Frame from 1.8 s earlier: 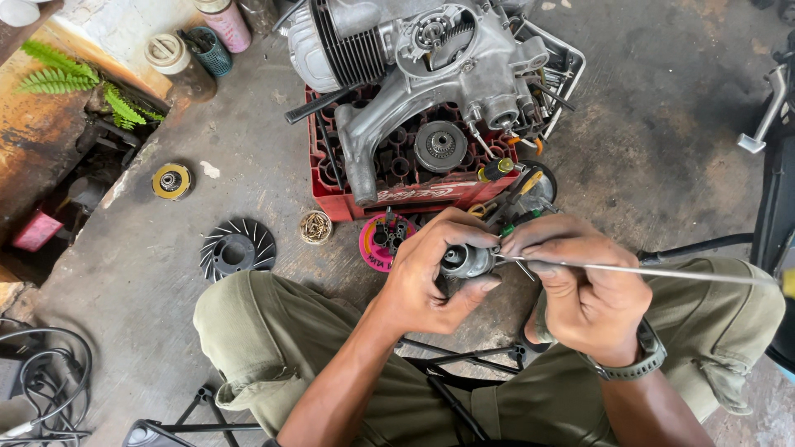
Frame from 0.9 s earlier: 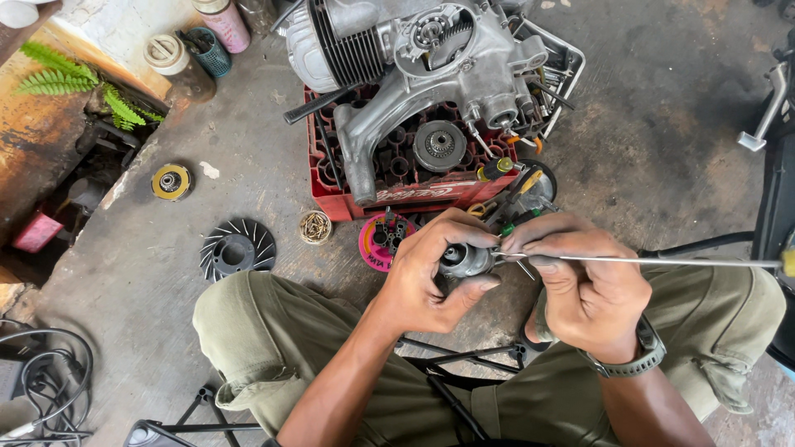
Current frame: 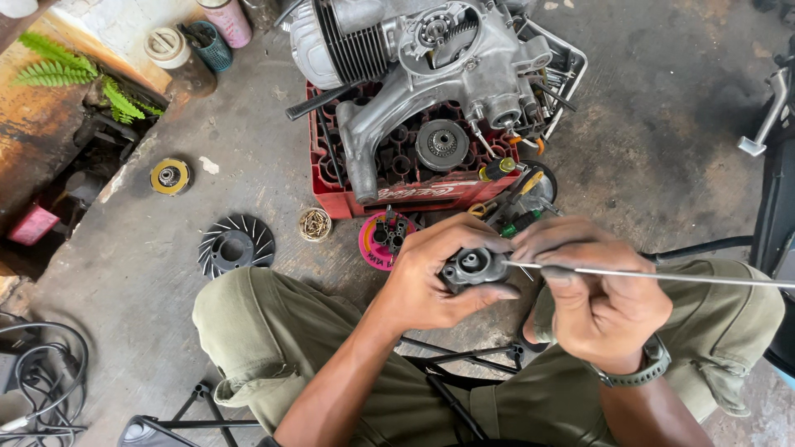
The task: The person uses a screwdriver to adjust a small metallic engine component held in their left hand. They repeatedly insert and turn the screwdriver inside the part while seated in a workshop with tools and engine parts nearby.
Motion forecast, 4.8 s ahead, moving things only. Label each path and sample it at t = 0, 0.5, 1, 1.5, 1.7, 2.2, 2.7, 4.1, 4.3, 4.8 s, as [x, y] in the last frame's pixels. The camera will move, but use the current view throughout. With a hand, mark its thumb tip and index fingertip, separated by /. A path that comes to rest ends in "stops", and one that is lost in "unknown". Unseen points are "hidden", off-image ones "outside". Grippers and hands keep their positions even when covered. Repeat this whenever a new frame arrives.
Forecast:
small grey metal engine component: [473, 268] [484, 281] [476, 280] [475, 280] [473, 281] [474, 279] [474, 276] [476, 275] [495, 274] [568, 269]
long screwdriver with black and yellow handle: [665, 276] [650, 307] [640, 321] [640, 327] [639, 324] [646, 328] [648, 316] [687, 319] [738, 288] outside
left hand: [511, 298]/[504, 249] [515, 309]/[486, 256] [508, 304]/[476, 255] [509, 306]/[476, 255] [506, 305]/[474, 258] [508, 305]/[475, 256] [507, 302]/[475, 254] [510, 300]/[480, 253] [524, 291]/[497, 251] [598, 285]/[579, 245]
right hand: [560, 276]/[554, 261] [535, 289]/[535, 272] [520, 297]/[512, 281] [524, 294]/[516, 283] [517, 293]/[508, 283] [521, 292]/[513, 281] [522, 284]/[514, 274] [524, 287]/[517, 270] [550, 276]/[539, 270] [666, 281]/[646, 278]

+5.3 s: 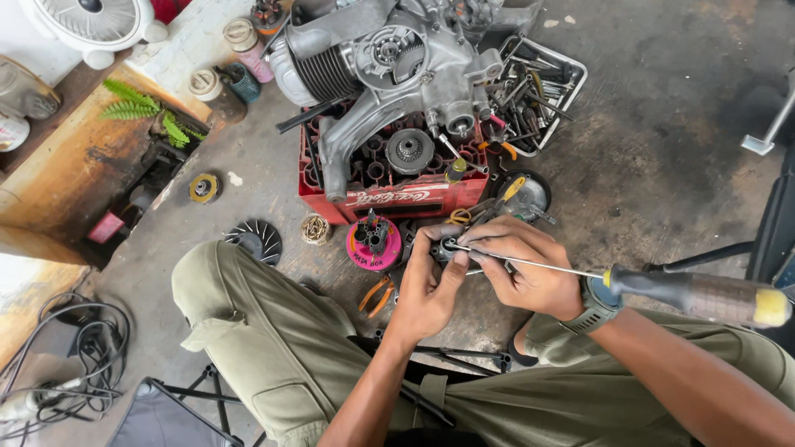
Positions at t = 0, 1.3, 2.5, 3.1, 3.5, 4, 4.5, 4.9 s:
small grey metal engine component: [450, 250] [443, 262] stops
right hand: [479, 251]/[472, 248] [477, 266]/[464, 262] [477, 263]/[465, 262] [471, 262]/[463, 262] [473, 260]/[466, 262] [469, 262]/[465, 263] stops

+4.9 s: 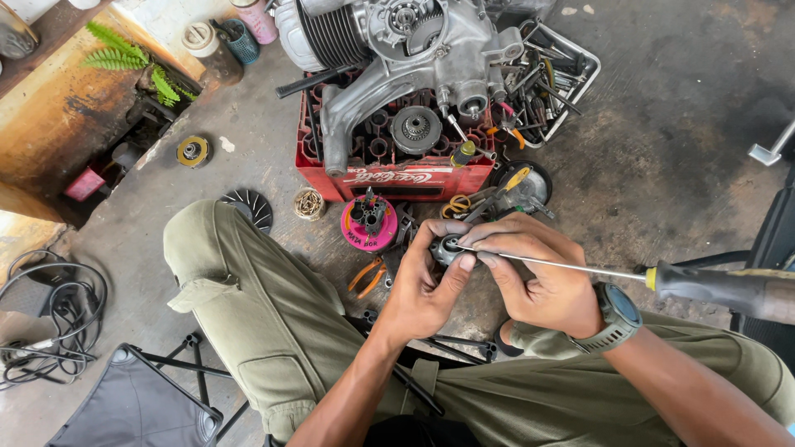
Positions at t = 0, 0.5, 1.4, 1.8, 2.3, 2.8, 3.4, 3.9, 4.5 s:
small grey metal engine component: [448, 248] [450, 251] [455, 267] [452, 266] [451, 266] [452, 265] [439, 242] [429, 236] [416, 228]
long screwdriver with black and yellow handle: [653, 278] [654, 240] [649, 241] [646, 251] [643, 246] [644, 253] [622, 272] [539, 300] [575, 267]
left hand: [466, 253]/[465, 226] [466, 259]/[465, 227] [465, 283]/[471, 230] [466, 286]/[474, 230] [469, 283]/[474, 229] [464, 277]/[468, 225] [457, 249]/[455, 220] [441, 230]/[445, 219] [425, 227]/[418, 201]
right hand: [490, 249]/[475, 247] [488, 246]/[477, 245] [490, 254]/[481, 256] [483, 257]/[479, 256] [480, 254]/[475, 257] [479, 254]/[475, 257] [466, 240]/[463, 239] [450, 239]/[452, 233] [455, 226]/[453, 229]

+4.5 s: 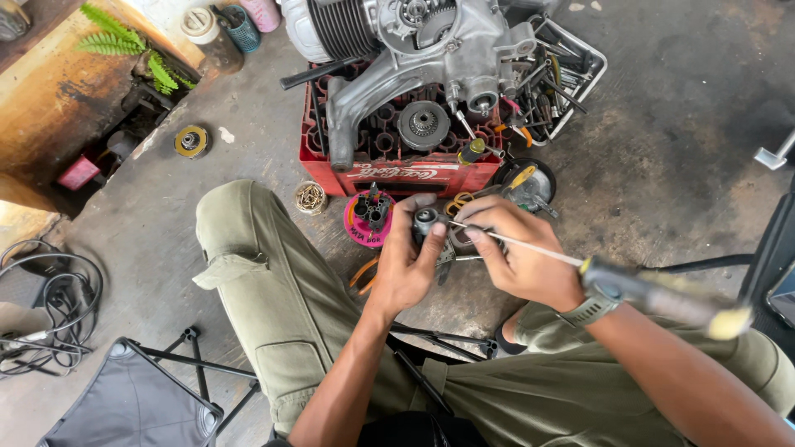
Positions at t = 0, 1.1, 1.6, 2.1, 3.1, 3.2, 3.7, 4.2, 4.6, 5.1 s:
long screwdriver with black and yellow handle: [596, 272] [527, 344] [528, 333] [531, 330] [556, 317] [556, 316] [562, 309] [569, 299] [574, 305] [573, 309]
left hand: [438, 226]/[431, 200] [454, 240]/[447, 221] [452, 233]/[443, 219] [448, 237]/[431, 224] [452, 230]/[443, 200] [453, 230]/[444, 201] [453, 233]/[442, 202] stops
right hand: [473, 227]/[470, 230] [463, 248]/[465, 246] [466, 244]/[462, 237] [461, 239]/[454, 233] [458, 238]/[454, 231] [456, 238]/[452, 231] stops

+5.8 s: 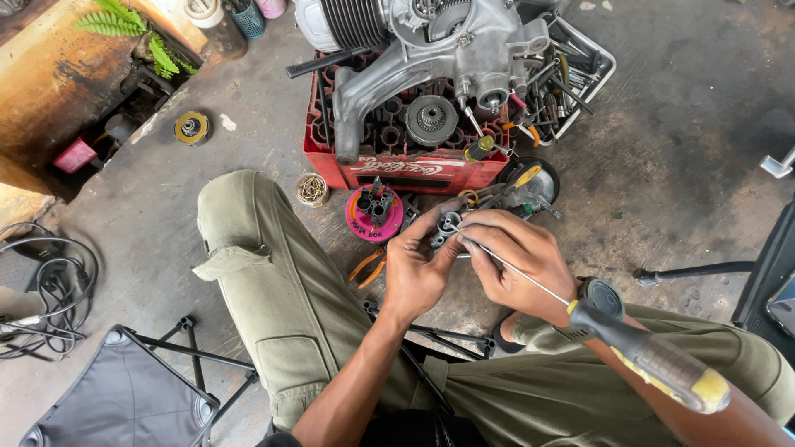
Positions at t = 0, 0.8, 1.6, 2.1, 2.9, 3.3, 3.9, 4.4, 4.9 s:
small grey metal engine component: [447, 228] [447, 229] [447, 229] [447, 228] [448, 229] [447, 229] [459, 226] [543, 188] [674, 138]
long screwdriver with black and yellow handle: [589, 318] [593, 308] [590, 314] [594, 307] [594, 313] [595, 305] [602, 302] [702, 282] outside
left hand: [467, 235]/[456, 199] [469, 237]/[458, 201] [468, 235]/[457, 199] [468, 236]/[457, 201] [471, 236]/[460, 201] [468, 236]/[458, 202] [478, 235]/[467, 201] [546, 207]/[555, 161] [678, 164]/[703, 107]
right hand: [470, 236]/[463, 237] [471, 232]/[465, 232] [468, 236]/[463, 236] [472, 232]/[466, 232] [470, 237]/[463, 238] [471, 235]/[464, 233] [484, 228]/[477, 226] [587, 186]/[581, 188] [759, 133]/[750, 129]

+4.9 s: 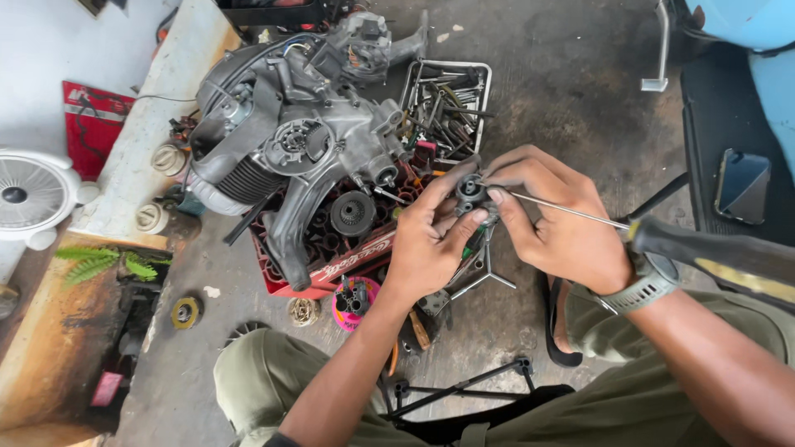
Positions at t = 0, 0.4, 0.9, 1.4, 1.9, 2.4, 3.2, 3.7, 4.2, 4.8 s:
small grey metal engine component: [471, 194] [490, 185] [547, 179] [587, 183] [585, 183] [587, 186] [570, 184] [569, 184] [570, 181] [573, 159]
long screwdriver with black and yellow handle: [641, 232] [651, 224] [710, 219] [754, 199] [764, 185] [744, 192] [722, 160] [720, 154] [715, 151] [729, 142]
left hand: [486, 210]/[475, 164] [506, 205]/[498, 158] [561, 199]/[556, 165] [601, 201]/[594, 169] [598, 198]/[593, 167] [591, 200]/[591, 173] [578, 197]/[575, 177] [579, 198]/[578, 176] [576, 197]/[578, 171] [571, 176]/[565, 142]
right hand: [497, 185]/[489, 186] [514, 174]/[506, 174] [577, 178]/[574, 174] [615, 183]/[612, 185] [619, 172]/[614, 176] [618, 172]/[617, 176] [595, 167]/[593, 173] [593, 164]/[591, 170] [593, 161]/[593, 168] [602, 149]/[603, 157]

